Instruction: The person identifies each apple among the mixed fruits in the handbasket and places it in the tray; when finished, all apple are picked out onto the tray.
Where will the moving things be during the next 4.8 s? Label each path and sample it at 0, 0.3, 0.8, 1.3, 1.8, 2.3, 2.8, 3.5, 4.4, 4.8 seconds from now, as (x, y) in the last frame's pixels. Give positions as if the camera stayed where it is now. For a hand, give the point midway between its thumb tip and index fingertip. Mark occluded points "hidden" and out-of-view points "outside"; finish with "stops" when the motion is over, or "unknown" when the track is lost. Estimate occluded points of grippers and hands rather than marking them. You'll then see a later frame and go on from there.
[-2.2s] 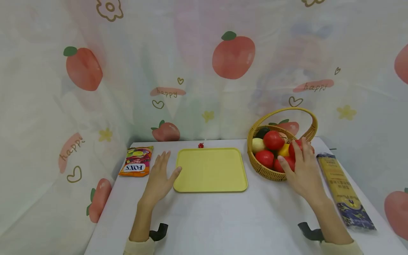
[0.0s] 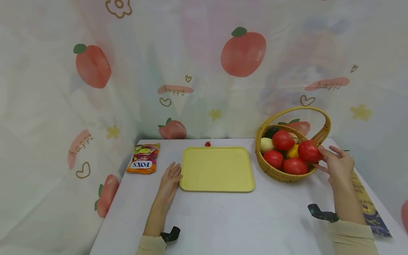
red apple: (310, 151) (308, 151) (305, 149) (306, 149) (305, 147) (300, 145) (289, 145) (268, 146) (241, 145) (231, 145)
right hand: (330, 145) (328, 144) (325, 144) (325, 144) (326, 141) (319, 136) (311, 137) (287, 136) (258, 135) (248, 136)

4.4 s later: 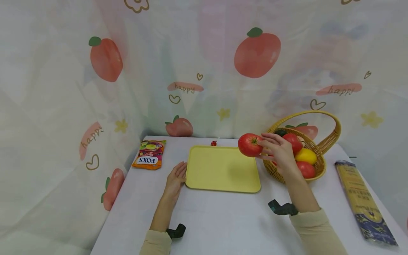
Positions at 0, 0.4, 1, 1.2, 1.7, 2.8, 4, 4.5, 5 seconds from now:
red apple: (251, 145) (240, 145) (230, 147) (227, 147) (218, 147) (206, 152) (201, 153) stops
right hand: (268, 137) (257, 137) (245, 139) (241, 139) (232, 139) (218, 144) (215, 144) (226, 139) (245, 139)

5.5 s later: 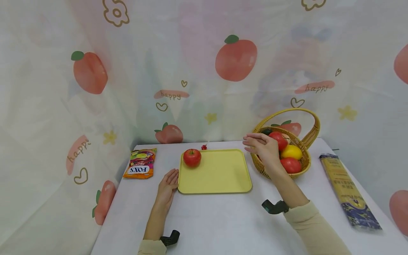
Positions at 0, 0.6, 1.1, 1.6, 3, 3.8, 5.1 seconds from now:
red apple: (279, 140) (279, 140) (279, 140) (276, 141) (275, 140) (275, 139) (269, 139)
right hand: (254, 136) (277, 133) (291, 135) (294, 138) (288, 133) (289, 135) (285, 131)

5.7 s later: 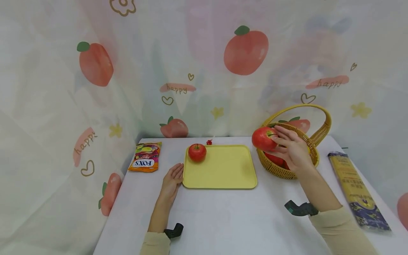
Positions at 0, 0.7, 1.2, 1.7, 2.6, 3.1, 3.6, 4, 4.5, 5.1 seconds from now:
red apple: (265, 139) (240, 142) (229, 145) (225, 148) (220, 152) stops
right hand: (282, 131) (254, 134) (242, 137) (238, 141) (231, 144) (231, 144) (240, 142) (250, 138) (267, 137) (287, 137)

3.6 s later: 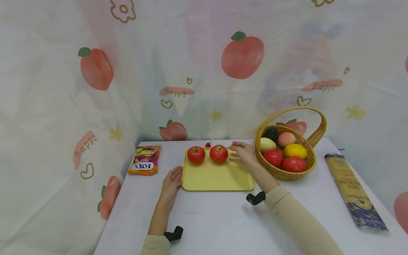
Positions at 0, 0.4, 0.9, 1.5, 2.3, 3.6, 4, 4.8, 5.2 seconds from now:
red apple: (294, 164) (294, 164) (294, 164) (294, 164) (294, 164) (295, 165) (295, 164) (299, 160) (298, 157)
right hand: (238, 144) (248, 140) (265, 138) (284, 138) (302, 141) (293, 156) (293, 156) (301, 149) (302, 147)

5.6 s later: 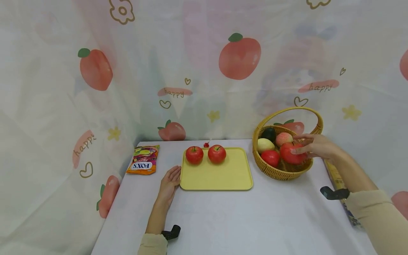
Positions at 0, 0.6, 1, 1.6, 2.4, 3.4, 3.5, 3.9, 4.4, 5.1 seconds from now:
red apple: (293, 153) (289, 149) (282, 149) (269, 151) (250, 151) (229, 154) (226, 154) (217, 155) (211, 156) (199, 162)
right hand: (298, 143) (295, 140) (290, 140) (277, 143) (259, 145) (238, 148) (236, 148) (227, 149) (220, 150) (209, 156)

